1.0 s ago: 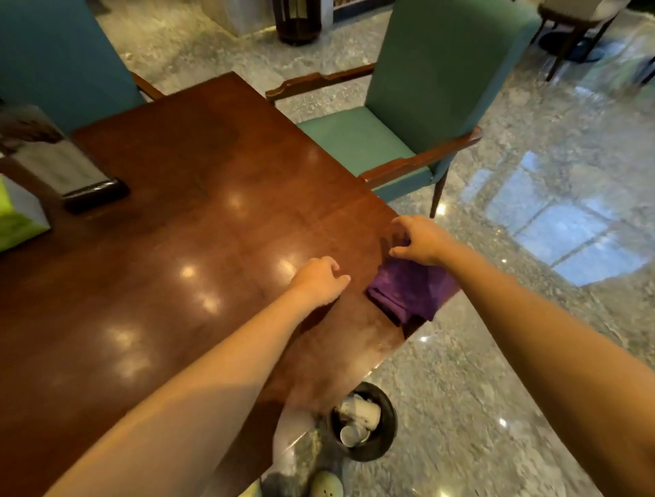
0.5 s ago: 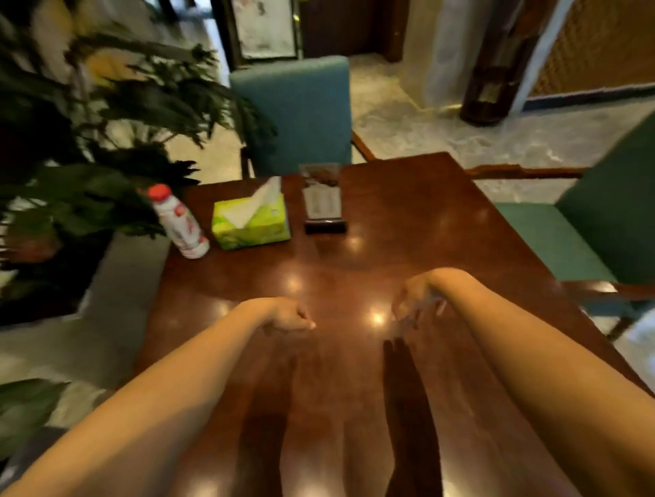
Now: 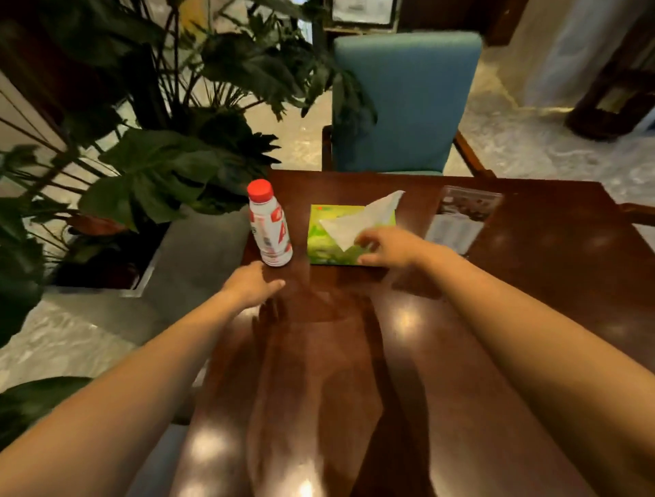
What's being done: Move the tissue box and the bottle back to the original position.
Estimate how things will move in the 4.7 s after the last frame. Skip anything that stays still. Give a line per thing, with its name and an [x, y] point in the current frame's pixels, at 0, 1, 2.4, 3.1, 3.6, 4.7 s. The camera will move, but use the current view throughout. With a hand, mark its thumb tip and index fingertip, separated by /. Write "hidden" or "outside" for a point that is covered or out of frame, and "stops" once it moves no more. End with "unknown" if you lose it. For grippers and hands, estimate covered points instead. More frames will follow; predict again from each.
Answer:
white bottle with red cap: [270, 225] [269, 246] [254, 368] stops
green tissue box: [349, 234] [359, 253] [368, 388] [367, 375] [377, 391] [377, 391]
clear menu stand with black base: [457, 225] [457, 225] [457, 225] [453, 231] [476, 288] [483, 356]
left hand: [284, 281]/[262, 266] [284, 258]/[262, 229] [340, 398]/[318, 386] [417, 368]/[403, 326] [460, 289]/[436, 240] [479, 345]/[473, 341]
right hand: [357, 262]/[357, 242] [348, 271]/[336, 220] [382, 355]/[381, 314] [473, 210]/[481, 183] [515, 254]/[503, 246] [525, 339]/[509, 318]

